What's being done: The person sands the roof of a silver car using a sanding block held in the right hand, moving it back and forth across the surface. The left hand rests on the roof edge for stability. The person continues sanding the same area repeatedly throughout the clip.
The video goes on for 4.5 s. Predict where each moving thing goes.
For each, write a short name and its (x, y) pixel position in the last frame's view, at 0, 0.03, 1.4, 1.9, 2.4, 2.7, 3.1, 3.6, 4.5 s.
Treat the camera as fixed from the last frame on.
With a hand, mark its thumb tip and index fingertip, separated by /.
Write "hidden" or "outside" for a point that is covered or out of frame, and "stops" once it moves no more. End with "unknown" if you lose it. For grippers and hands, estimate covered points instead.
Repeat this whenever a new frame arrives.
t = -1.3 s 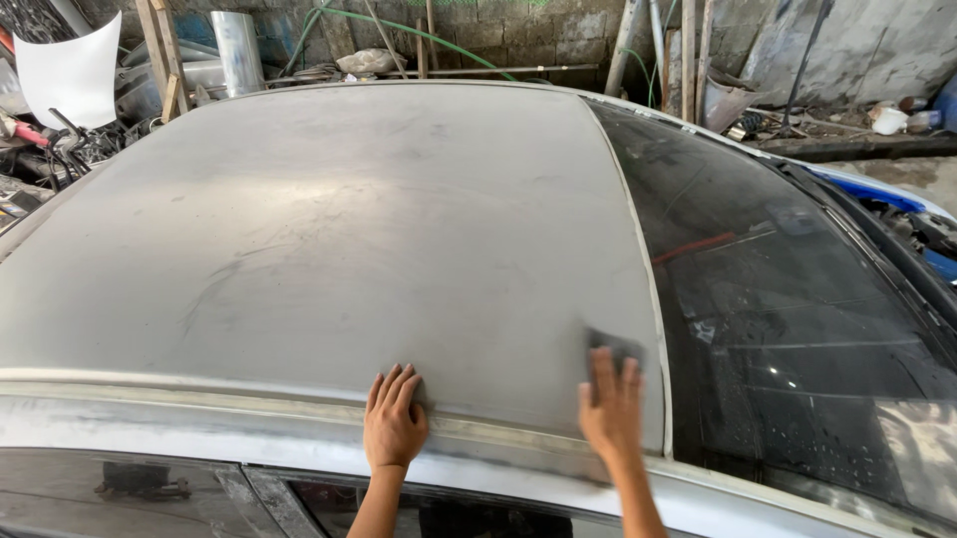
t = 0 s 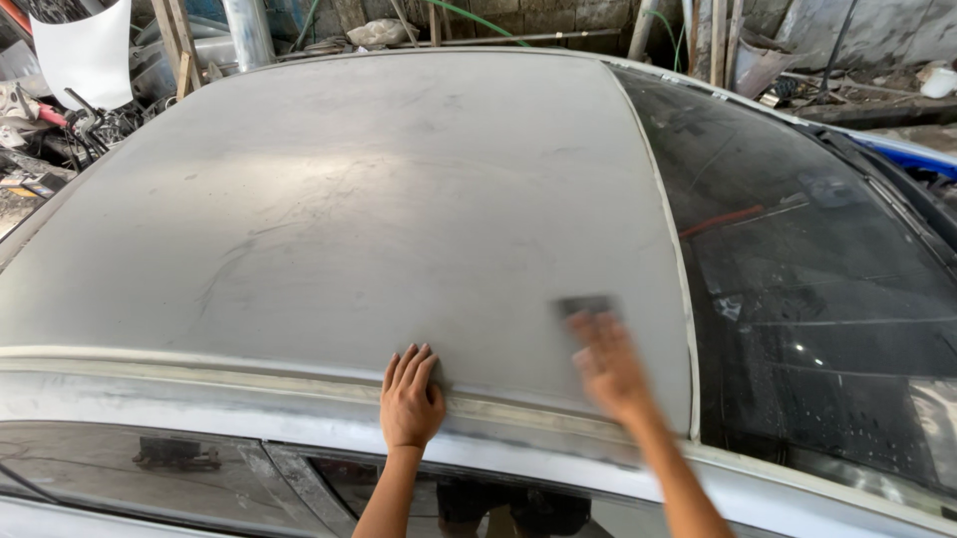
dark gray sanding pad: (591, 321) (619, 313) (551, 308) (615, 277) (638, 258) (493, 313) (536, 271) (534, 255) (594, 222)
left hand: (423, 382)/(432, 356) (423, 382)/(432, 356) (439, 393)/(459, 363) (442, 397)/(471, 359) (436, 391)/(459, 362) (438, 392)/(457, 362) (436, 392)/(457, 364) (436, 397)/(456, 365) (438, 402)/(455, 370)
right hand: (578, 350)/(572, 315) (593, 340)/(590, 306) (555, 347)/(542, 313) (599, 305)/(600, 269) (612, 278)/(617, 250) (510, 346)/(496, 315) (538, 316)/(530, 280) (540, 292)/(532, 261) (576, 249)/(581, 218)

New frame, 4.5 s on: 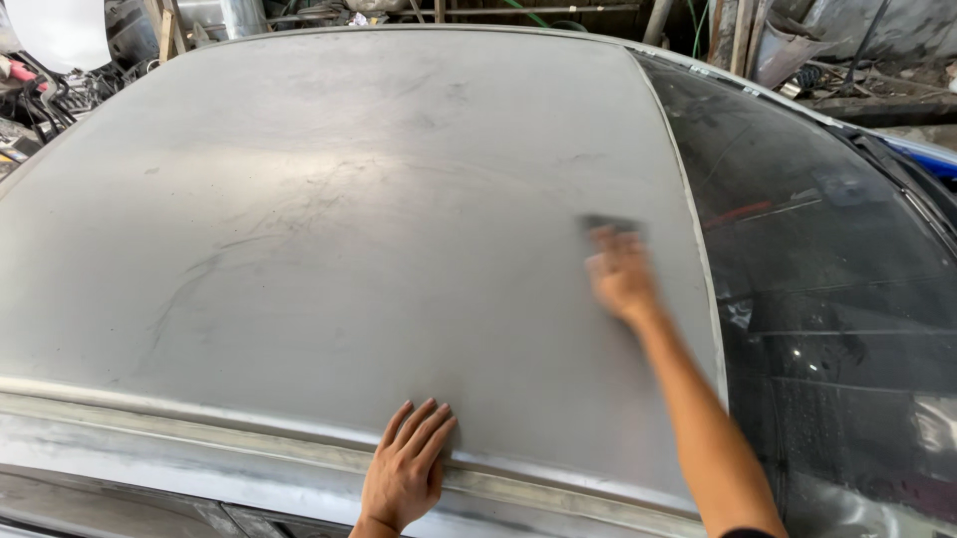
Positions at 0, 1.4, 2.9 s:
dark gray sanding pad: (613, 238) (683, 216) (638, 211)
right hand: (591, 266)/(598, 232) (636, 213)/(646, 192) (613, 220)/(621, 194)

